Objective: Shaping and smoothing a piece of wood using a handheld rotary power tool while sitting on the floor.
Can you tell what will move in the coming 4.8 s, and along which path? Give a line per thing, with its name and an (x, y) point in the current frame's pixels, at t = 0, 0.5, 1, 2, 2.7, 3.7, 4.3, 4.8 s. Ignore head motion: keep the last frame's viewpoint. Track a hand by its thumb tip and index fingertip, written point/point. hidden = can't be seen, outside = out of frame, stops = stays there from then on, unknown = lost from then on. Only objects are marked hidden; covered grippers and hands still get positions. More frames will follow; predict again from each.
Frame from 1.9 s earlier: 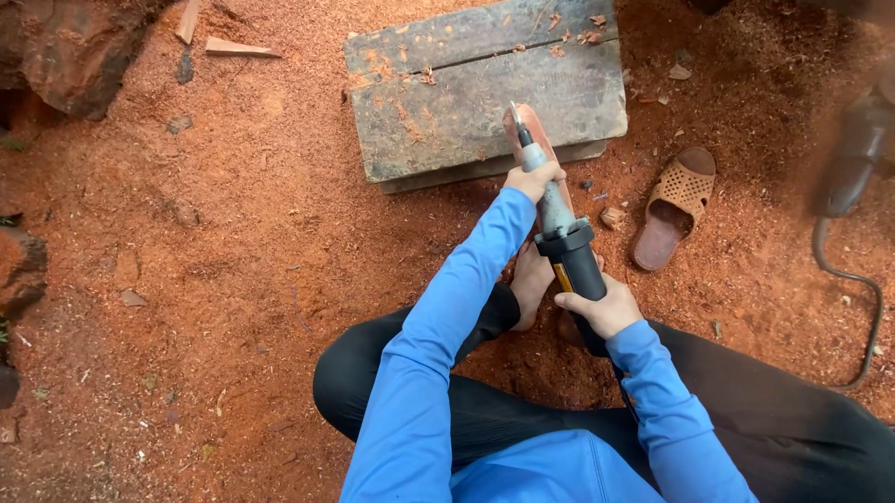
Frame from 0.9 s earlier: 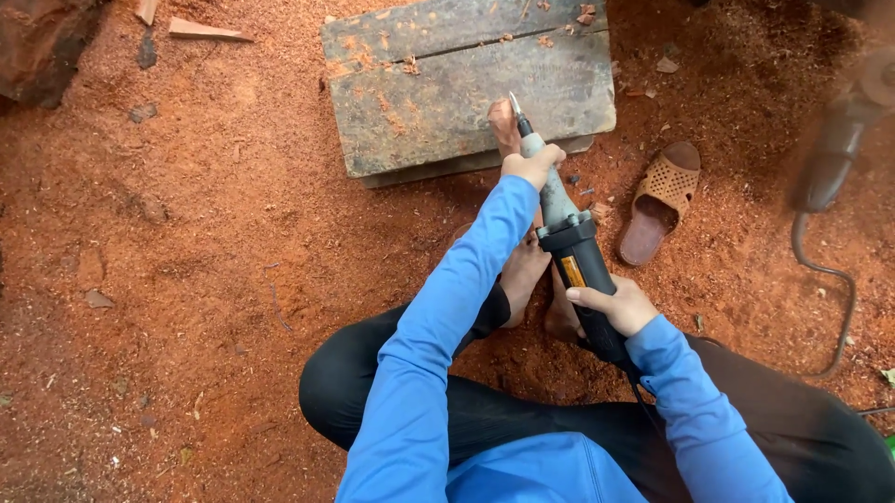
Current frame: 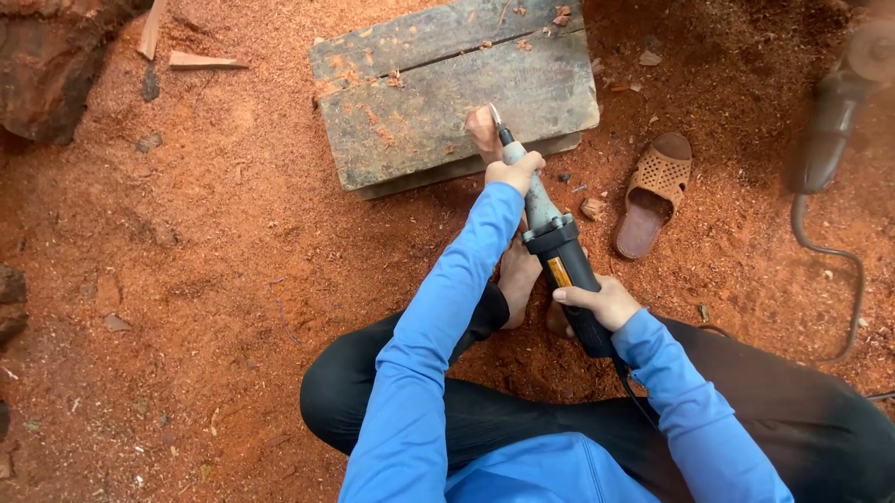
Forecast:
grey and black rotary grinder: (551, 236) (605, 235) (623, 258) (583, 234) (551, 246) stops
long rounded reddish wood piece: (492, 154) (514, 170) (522, 183) (538, 155) stops
left hand: (543, 160)/(511, 149) (532, 173)/(503, 176) (530, 188)/(536, 166) (519, 177)/(519, 181) (566, 186)/(538, 184) (559, 187)/(544, 190) (555, 187)/(541, 190) (548, 187)/(538, 190)
right hand: (554, 296)/(572, 304) (596, 311)/(587, 308) (613, 343)/(591, 323) (547, 301)/(564, 297) (532, 306)/(551, 307) (542, 302)/(568, 238) (543, 305)/(565, 245) (535, 291)/(556, 254)

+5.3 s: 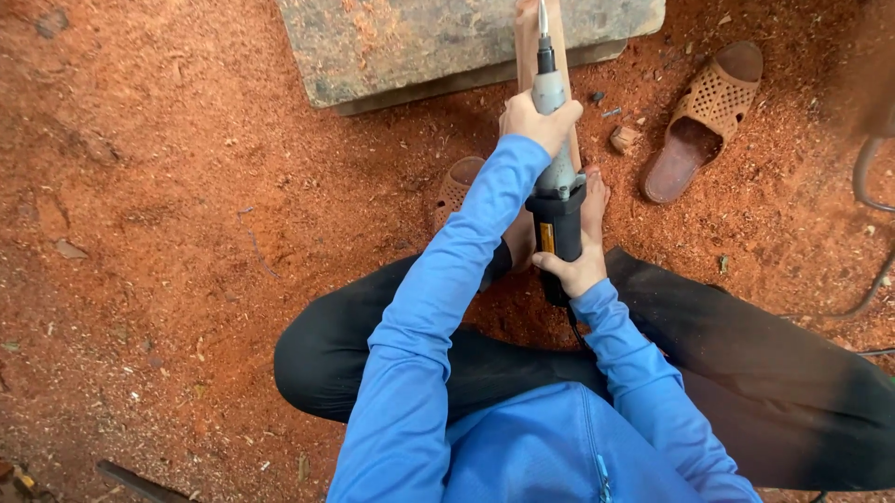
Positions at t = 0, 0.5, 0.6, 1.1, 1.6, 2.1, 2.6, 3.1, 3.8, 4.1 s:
grey and black rotary grinder: (555, 184) (552, 185) (553, 186) (550, 188) (547, 187) (546, 186) stops
left hand: (573, 111)/(560, 109) (567, 110)/(557, 110) (566, 109)/(557, 110) (561, 111)/(551, 112) (557, 108)/(549, 111) (553, 107)/(545, 109) (551, 104)/(543, 109) (550, 104)/(543, 110) (537, 94)/(526, 96) (574, 84)/(545, 88)
right hand: (533, 257)/(579, 179) (528, 261)/(579, 179) (528, 261)/(578, 179) (526, 260)/(577, 178) (527, 261)/(574, 178) (525, 260)/(571, 178) (528, 261)/(548, 188) (528, 261)/(563, 180) (540, 259)/(561, 189) (517, 322)/(536, 247)

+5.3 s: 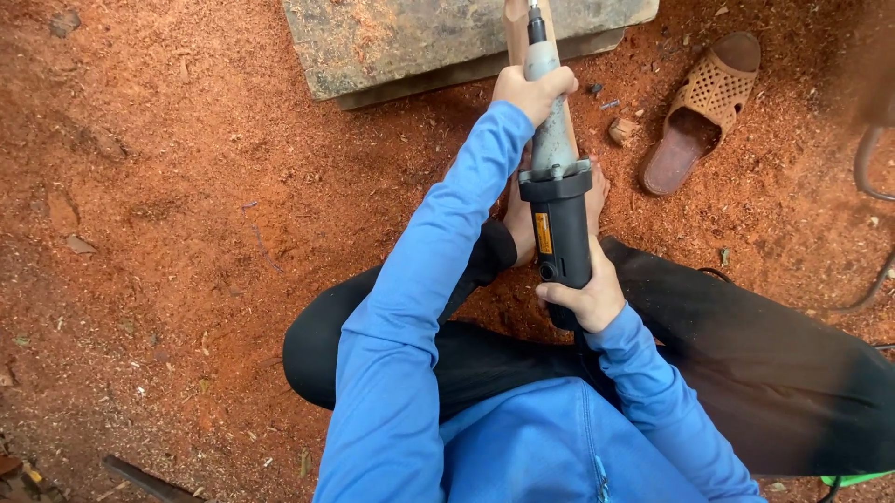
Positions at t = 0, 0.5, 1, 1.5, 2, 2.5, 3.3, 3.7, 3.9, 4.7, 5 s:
grey and black rotary grinder: (555, 175) (554, 180) (568, 180) (572, 183) (574, 182) (588, 175) (563, 178) (561, 178) (562, 177) (503, 187) (512, 195)
left hand: (568, 83)/(560, 91) (570, 91)/(554, 96) (590, 97)/(559, 90) (591, 89)/(570, 101) (593, 83)/(577, 100) (591, 87)/(571, 88) (576, 87)/(563, 94) (575, 88)/(562, 93) (576, 88)/(561, 94) (483, 92)/(489, 84) (497, 92)/(505, 83)
right hand: (546, 293)/(559, 230) (547, 298)/(552, 245) (553, 295)/(564, 259) (561, 300)/(565, 235) (565, 300)/(567, 232) (561, 285)/(577, 238) (550, 285)/(567, 241) (548, 283)/(566, 238) (549, 284)/(568, 237) (625, 390)/(637, 377) (642, 368)/(646, 329)

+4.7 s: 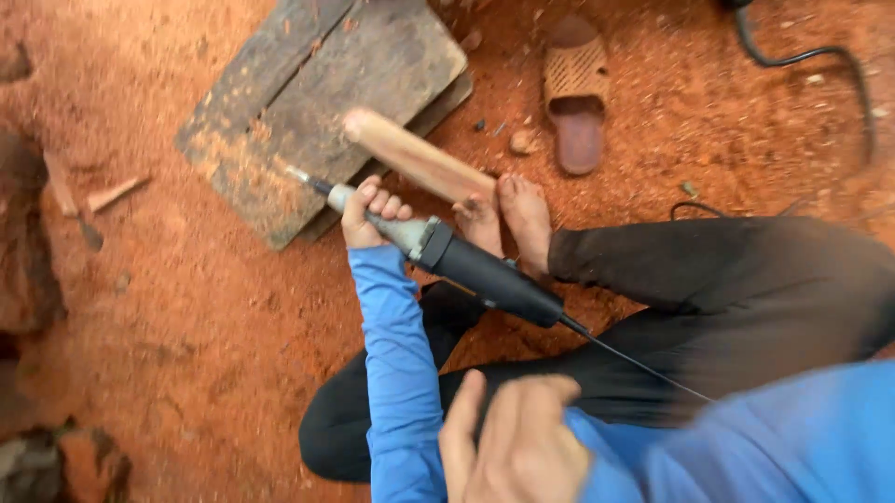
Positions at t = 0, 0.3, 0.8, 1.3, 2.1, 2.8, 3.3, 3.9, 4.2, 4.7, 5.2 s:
grey and black rotary grinder: (427, 243) (430, 248) (454, 224) (467, 219) (466, 219) (459, 214) stops
left hand: (367, 187)/(370, 178) (371, 184)/(375, 174) (429, 156)/(424, 154) (448, 158)/(436, 161) (434, 161)/(429, 164) (431, 161)/(425, 164) (429, 163)/(425, 166) (432, 163)/(428, 164) (437, 162)/(430, 161) (439, 158)/(432, 163) (430, 161)/(424, 163)
right hand: (495, 385)/(488, 371) (490, 362)/(468, 332) (471, 290)/(483, 244) (476, 285)/(499, 268) (480, 275)/(501, 252) (478, 274)/(495, 249) (477, 278)/(497, 252) (473, 280)/(493, 258) (468, 281)/(488, 264) (471, 279)/(492, 260) (476, 276)/(496, 254)

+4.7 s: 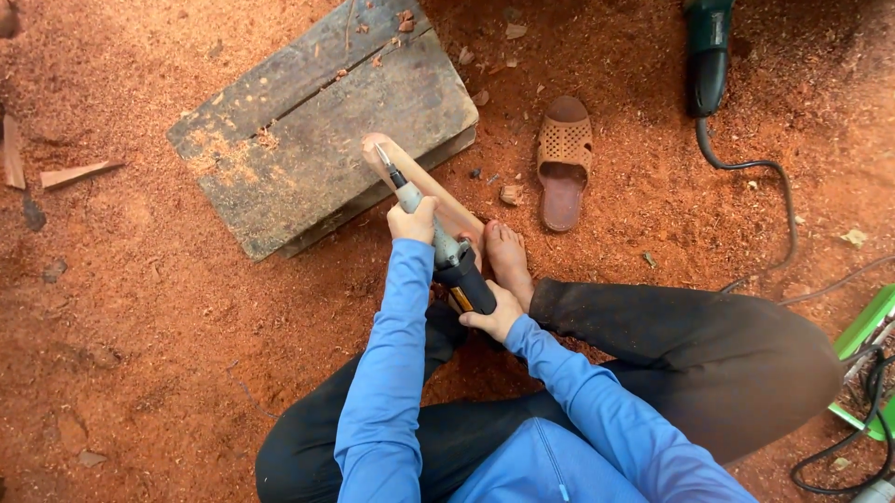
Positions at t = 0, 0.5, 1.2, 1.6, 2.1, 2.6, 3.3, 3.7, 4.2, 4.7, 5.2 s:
grey and black rotary grinder: (450, 256) (445, 255) (458, 257) (459, 255) (468, 254) (475, 256) (493, 247) (497, 243) (484, 246) (495, 246) (492, 241)
long rounded reddish wood piece: (431, 189) (431, 189) (431, 189) (431, 189) (431, 189) (431, 189) (433, 180) (433, 182) (433, 164) stops
left hand: (435, 200)/(425, 204) (426, 202)/(417, 204) (446, 195)/(435, 197) (441, 197)/(437, 199) (455, 197)/(445, 196) (457, 202)/(451, 203) (453, 198)/(427, 195) (458, 195)/(428, 192) (440, 192)/(442, 204) (492, 192)/(461, 198) (489, 187)/(464, 197)
right hand: (455, 315)/(473, 299) (459, 314)/(476, 295) (460, 321)/(477, 307) (463, 314)/(476, 278) (473, 318)/(481, 284) (480, 251)/(495, 240) (507, 324)/(497, 286) (508, 317)/(499, 304) (482, 320)/(492, 302) (494, 330)/(513, 290) (503, 322)/(523, 287)

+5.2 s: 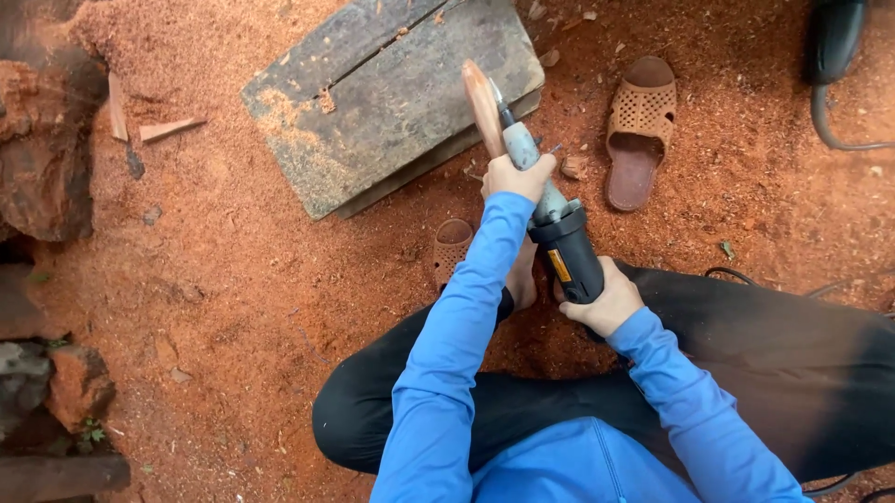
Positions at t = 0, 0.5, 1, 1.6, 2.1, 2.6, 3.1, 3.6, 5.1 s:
left hand: (558, 161)/(532, 169) (554, 159)/(537, 165) (553, 160)/(539, 166) (549, 163)/(537, 169) (550, 164)/(536, 170) (540, 167)/(522, 167) (567, 157)/(525, 160) (571, 153)/(526, 157) (556, 154)/(538, 156)
right hand: (556, 306)/(584, 271) (553, 297)/(583, 263) (549, 292)/(581, 259) (549, 290)/(580, 258) (535, 289)/(578, 256) (542, 296)/(570, 236) (555, 287)/(575, 275) (570, 275)/(592, 264) (563, 272)/(590, 249)

